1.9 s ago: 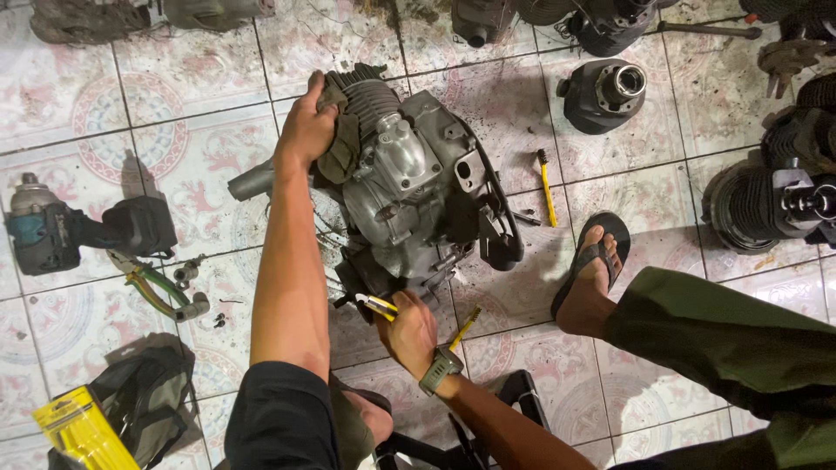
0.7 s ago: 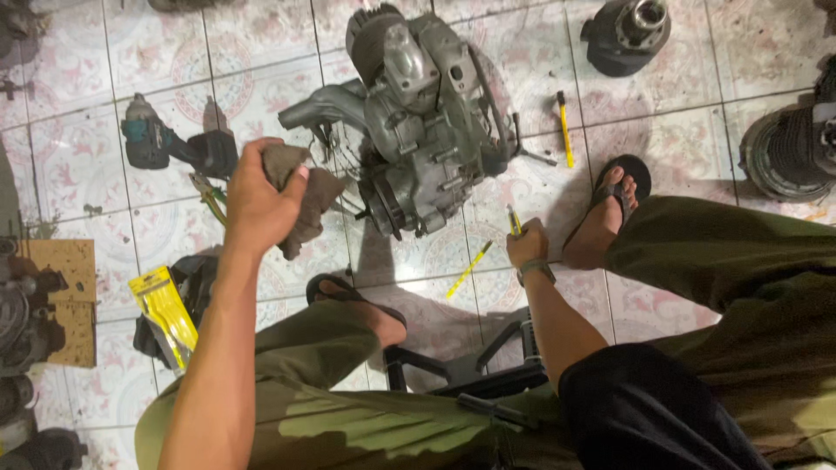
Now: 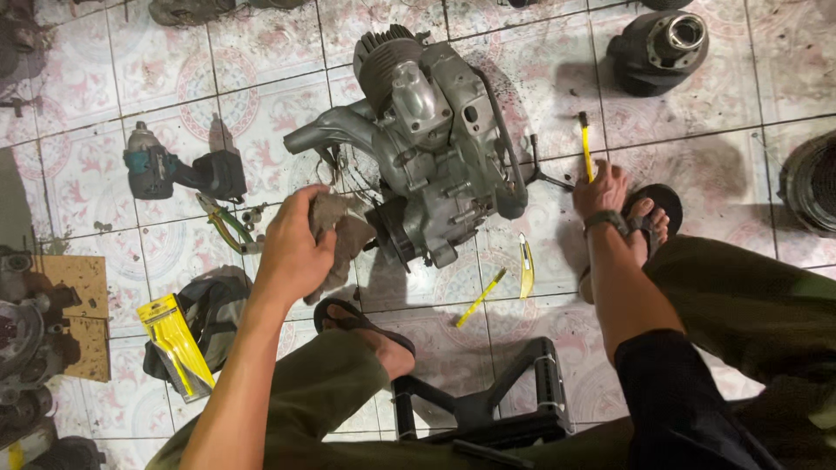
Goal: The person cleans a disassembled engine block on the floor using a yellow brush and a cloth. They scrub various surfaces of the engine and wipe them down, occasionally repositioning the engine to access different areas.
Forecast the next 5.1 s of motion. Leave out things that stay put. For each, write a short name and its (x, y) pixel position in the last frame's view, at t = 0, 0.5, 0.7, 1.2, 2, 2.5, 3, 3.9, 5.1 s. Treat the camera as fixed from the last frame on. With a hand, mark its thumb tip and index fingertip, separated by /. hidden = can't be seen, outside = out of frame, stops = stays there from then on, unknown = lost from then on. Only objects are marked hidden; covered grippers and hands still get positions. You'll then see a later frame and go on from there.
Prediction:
dirty brown cloth: (340, 235) (341, 246) (332, 259) (317, 247) (308, 260) (319, 250) (329, 240) (371, 244) (371, 244)
yellow brush with black bristles: (587, 146) (615, 121) (638, 76) (462, 187) (450, 192) (433, 193) (443, 187) (443, 190) (426, 194)
left hand: (330, 227)/(323, 185) (330, 242)/(322, 202) (318, 245)/(307, 204) (301, 241)/(289, 221) (286, 248)/(276, 226) (294, 241)/(284, 218) (308, 232)/(297, 210) (360, 252)/(372, 219) (360, 247)/(363, 215)
right hand: (586, 179)/(597, 163) (600, 153)/(607, 147) (629, 118)/(632, 116) (493, 218)/(491, 213) (457, 214)/(456, 210) (451, 216)/(449, 216) (452, 216)/(452, 215) (463, 216)/(460, 209) (440, 207)/(446, 213)

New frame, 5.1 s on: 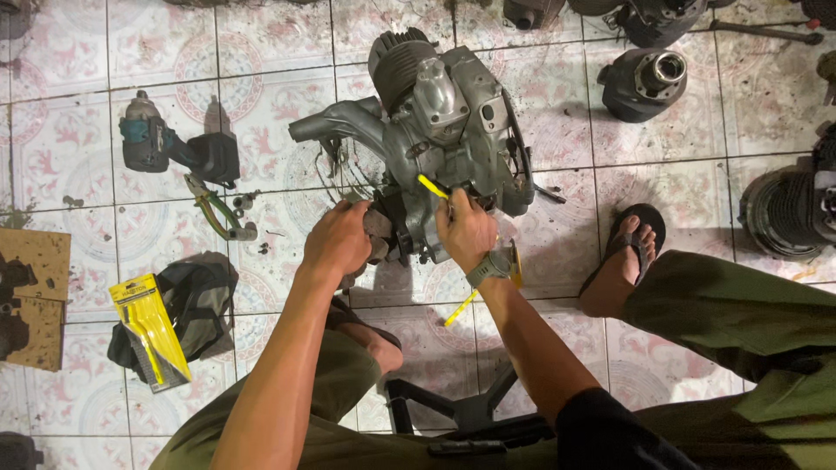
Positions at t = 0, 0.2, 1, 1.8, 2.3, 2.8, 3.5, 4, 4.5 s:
dirty brown cloth: (375, 235) (376, 235) (374, 232) (363, 234) (362, 235) (361, 232) (362, 239) (400, 151) (420, 169)
yellow brush with black bristles: (435, 188) (438, 188) (457, 181) (427, 179) (423, 184) (422, 187) (431, 181) (492, 180) (515, 162)
left hand: (364, 236)/(368, 207) (364, 235)/(366, 206) (362, 233)/(363, 205) (350, 237)/(348, 210) (351, 235)/(347, 209) (348, 229)/(342, 201) (351, 233)/(338, 211) (410, 161)/(387, 148) (430, 201)/(415, 178)
right hand: (445, 203)/(451, 209) (449, 204)/(454, 208) (457, 200)/(464, 206) (434, 210)/(438, 208) (433, 213)/(435, 209) (432, 215)/(438, 211) (443, 206)/(448, 207) (496, 204)/(497, 199) (522, 185)/(522, 181)

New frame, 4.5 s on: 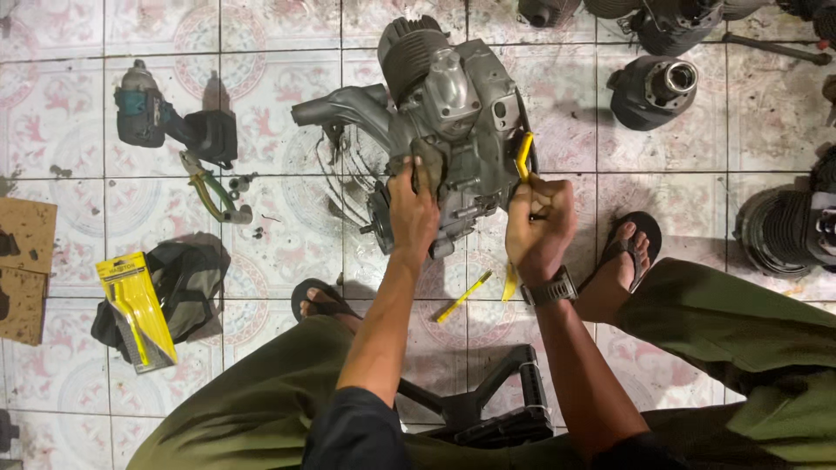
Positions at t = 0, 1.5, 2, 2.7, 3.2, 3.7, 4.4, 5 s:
dirty brown cloth: (423, 159) (434, 172) (438, 173) (433, 169) (431, 169) (443, 149) (432, 159) (438, 172)
yellow brush with black bristles: (522, 159) (542, 153) (558, 151) (572, 142) (548, 153) (549, 159) (551, 154) (560, 156)
left hand: (431, 193)/(417, 168) (419, 205)/(427, 174) (418, 195)/(423, 179) (413, 187)/(406, 188) (420, 184)/(409, 188) (433, 158)/(437, 149) (438, 205)/(428, 164) (439, 210)/(436, 168)
right hand: (527, 184)/(528, 180) (547, 183)/(551, 172) (563, 180)/(566, 173) (575, 178)/(579, 171) (552, 183)/(555, 180) (550, 186)/(553, 181) (553, 185)/(557, 178) (561, 186)/(564, 180)

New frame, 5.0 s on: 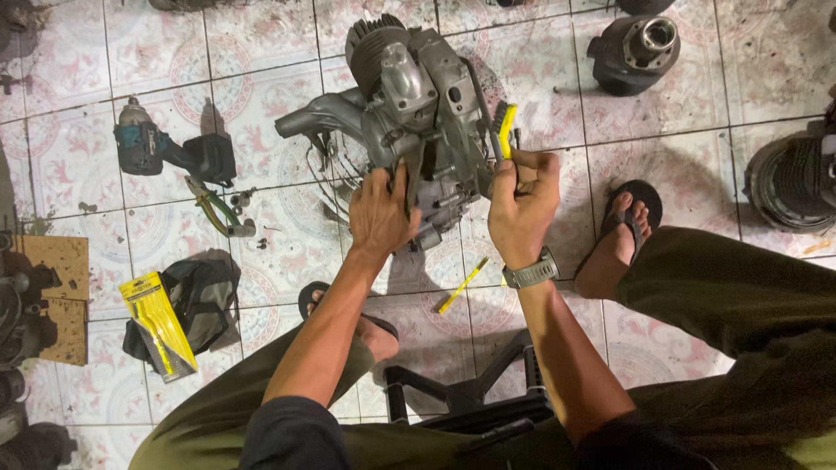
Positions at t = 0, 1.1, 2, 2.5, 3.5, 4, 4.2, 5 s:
dirty brown cloth: (408, 167) (418, 120) (407, 126) (401, 136) (391, 136) (381, 148) (415, 129) (381, 95)
yellow brush with black bristles: (504, 134) (532, 120) (545, 114) (543, 117) (541, 125) (453, 182) stops
left hand: (414, 204)/(403, 163) (420, 130)/(380, 84) (407, 145)/(386, 105) (403, 146)/(351, 95) (385, 145)/(358, 85) (386, 151)/(356, 106) (412, 142)/(405, 75) (381, 90)/(371, 61)
right hand: (510, 164)/(512, 158) (537, 149)/(537, 143) (553, 146)/(552, 142) (548, 150)/(550, 147) (540, 156)/(546, 156) (458, 207)/(462, 194) (463, 203)/(468, 193) (458, 198)/(460, 184)

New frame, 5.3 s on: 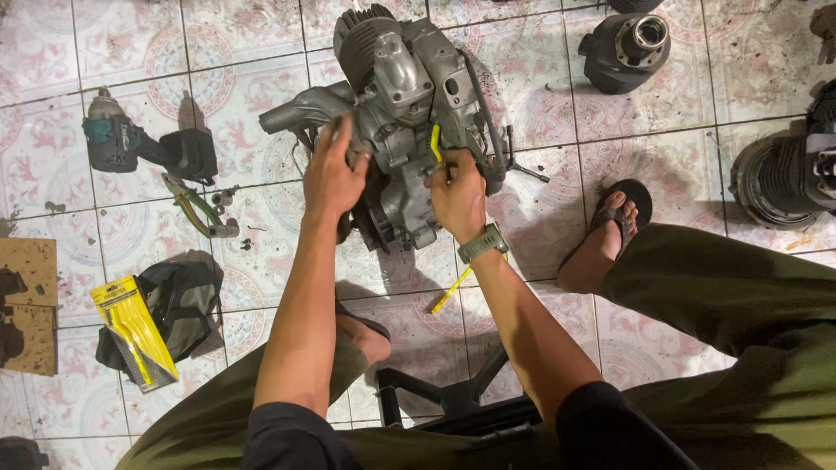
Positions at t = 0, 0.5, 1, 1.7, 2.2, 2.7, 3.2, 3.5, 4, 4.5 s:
dirty brown cloth: (361, 157) (375, 151) stops
yellow brush with black bristles: (436, 146) (432, 136) (452, 183) (440, 159) (432, 144) (431, 141) (430, 138) stops
left hand: (366, 155)/(351, 113) (379, 157)/(367, 115) stops
right hand: (443, 168)/(441, 156) (440, 157)/(437, 151) (453, 207)/(453, 192) (443, 184)/(443, 173) (436, 171)/(434, 166) (448, 175)/(444, 169) (444, 173)/(444, 167) (443, 166)/(442, 163) (437, 171)/(437, 165) (442, 164)/(441, 163)

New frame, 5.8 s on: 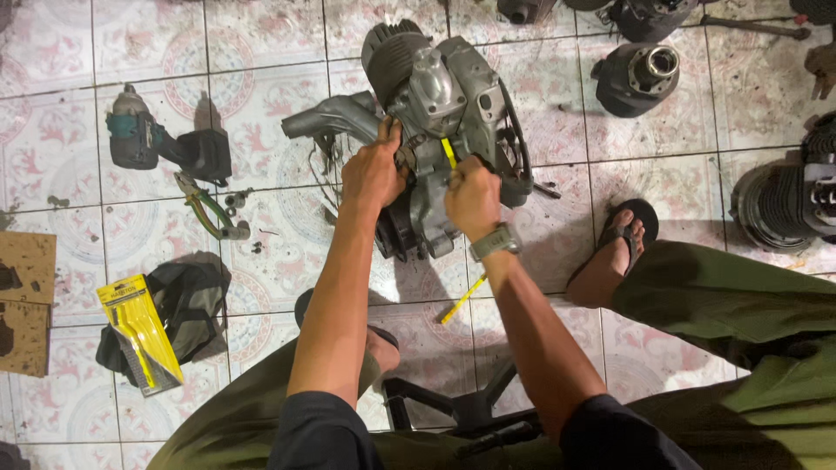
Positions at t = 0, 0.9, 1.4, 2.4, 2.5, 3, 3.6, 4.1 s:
dirty brown cloth: (404, 159) (402, 157) (401, 153) (465, 173) (464, 173) (458, 176) (459, 173) (457, 164)
yellow brush with black bristles: (449, 154) (461, 149) (464, 177) (505, 225) (506, 225) (519, 232) stops
left hand: (399, 170)/(393, 129) (403, 167)/(394, 124) (406, 167)/(397, 133) (472, 192)/(456, 162) (467, 192)/(454, 163) (461, 192)/(456, 168) (460, 187)/(451, 157) (453, 187)/(445, 160)
right hand: (455, 173)/(455, 172) (469, 170)/(469, 165) (476, 200)/(471, 191) (528, 231)/(518, 228) (530, 233)/(520, 229) (540, 240)/(532, 236) (537, 242)/(529, 236) (533, 238)/(526, 233)

